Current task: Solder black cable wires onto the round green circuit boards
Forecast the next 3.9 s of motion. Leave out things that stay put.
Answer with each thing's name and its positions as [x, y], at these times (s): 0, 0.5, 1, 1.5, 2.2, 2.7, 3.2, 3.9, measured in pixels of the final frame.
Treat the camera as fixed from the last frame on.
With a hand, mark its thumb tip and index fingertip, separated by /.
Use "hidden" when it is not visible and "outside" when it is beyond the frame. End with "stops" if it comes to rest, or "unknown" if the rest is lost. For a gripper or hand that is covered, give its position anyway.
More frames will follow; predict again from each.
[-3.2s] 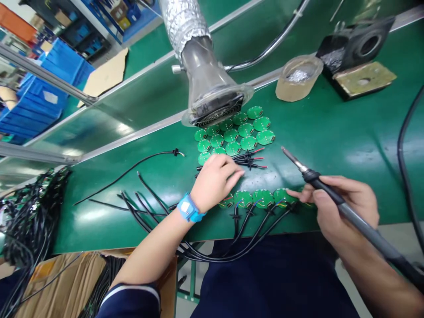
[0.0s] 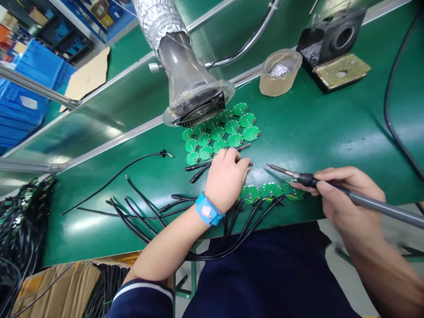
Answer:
grey soldering iron: [351, 196] [349, 193] [337, 196] [344, 194] [339, 193] [339, 197] [354, 190] [368, 204]
strip of round green circuit boards with cables: [252, 193] [252, 193] [252, 193] [252, 193] [252, 193] [252, 193] [252, 193] [243, 193]
short black cable with red wire tips: [215, 165] [218, 184] [218, 188] [217, 188] [217, 190] [218, 191] [204, 191] hidden
short black cable with red wire tips: [213, 160] [213, 160] [213, 160] [213, 160] [213, 160] [213, 160] [225, 182] [234, 188]
left hand: [248, 170]/[247, 164] [254, 192]/[256, 190] [252, 192]/[255, 198] [251, 190]/[252, 199] [254, 195]/[254, 199] [256, 194]/[253, 201] [251, 181]/[248, 180] [275, 188]/[275, 191]
right hand: [315, 183]/[319, 180] [311, 186]/[314, 186] [302, 191]/[303, 191] [308, 188]/[308, 187] [304, 189]/[305, 190] [304, 193]/[307, 192] [320, 182]/[320, 182] [337, 195]/[342, 195]

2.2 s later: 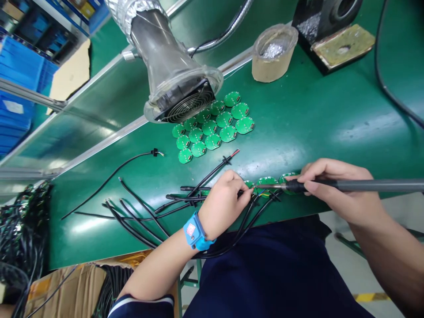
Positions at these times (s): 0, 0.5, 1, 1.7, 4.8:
grey soldering iron: [339, 185] [339, 189] [355, 181] [371, 195] outside
strip of round green circuit boards with cables: [249, 188] [249, 188] [249, 188] [243, 189] [238, 191]
short black cable with red wire tips: [211, 188] [212, 188] [196, 191] hidden hidden
short black cable with red wire tips: [209, 176] [209, 176] [217, 180] [224, 186] hidden
left hand: [250, 191]/[249, 195] [251, 190]/[249, 197] [246, 177]/[243, 176] [271, 183]/[272, 186] unknown
right hand: [302, 183]/[303, 184] [302, 187]/[305, 186] [318, 175]/[319, 175] [337, 188]/[342, 188] outside

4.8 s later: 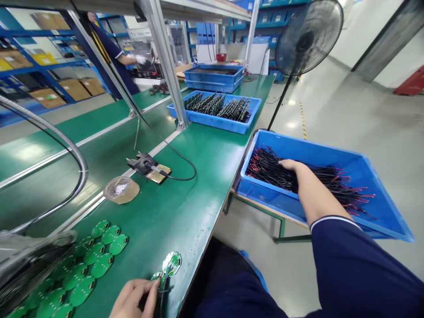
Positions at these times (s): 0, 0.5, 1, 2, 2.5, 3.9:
grey soldering iron: [152, 167] [152, 167] [161, 170] [214, 214] stops
short black cable with red wire tips: hidden hidden outside outside outside [128, 309]
right hand: [273, 157]/[275, 156] [254, 173]/[240, 173] [146, 173]/[149, 167] [202, 219]/[206, 221] [199, 217]/[204, 220] [202, 214]/[207, 217]

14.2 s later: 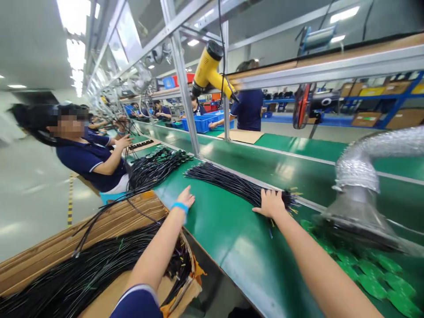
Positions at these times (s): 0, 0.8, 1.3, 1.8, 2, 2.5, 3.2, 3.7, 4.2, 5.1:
double bundle of long black cables with green ties: hidden hidden hidden outside outside outside hidden [327, 259] [326, 251] [357, 246]
right hand: [253, 196]/[260, 187] [240, 209]/[241, 197] [238, 209]/[239, 202] [241, 210]/[242, 206] [243, 211]/[244, 208] [243, 213]/[245, 209] [229, 222]/[225, 206] [267, 183]/[277, 164] [294, 194]/[290, 171] [318, 157]/[300, 150]

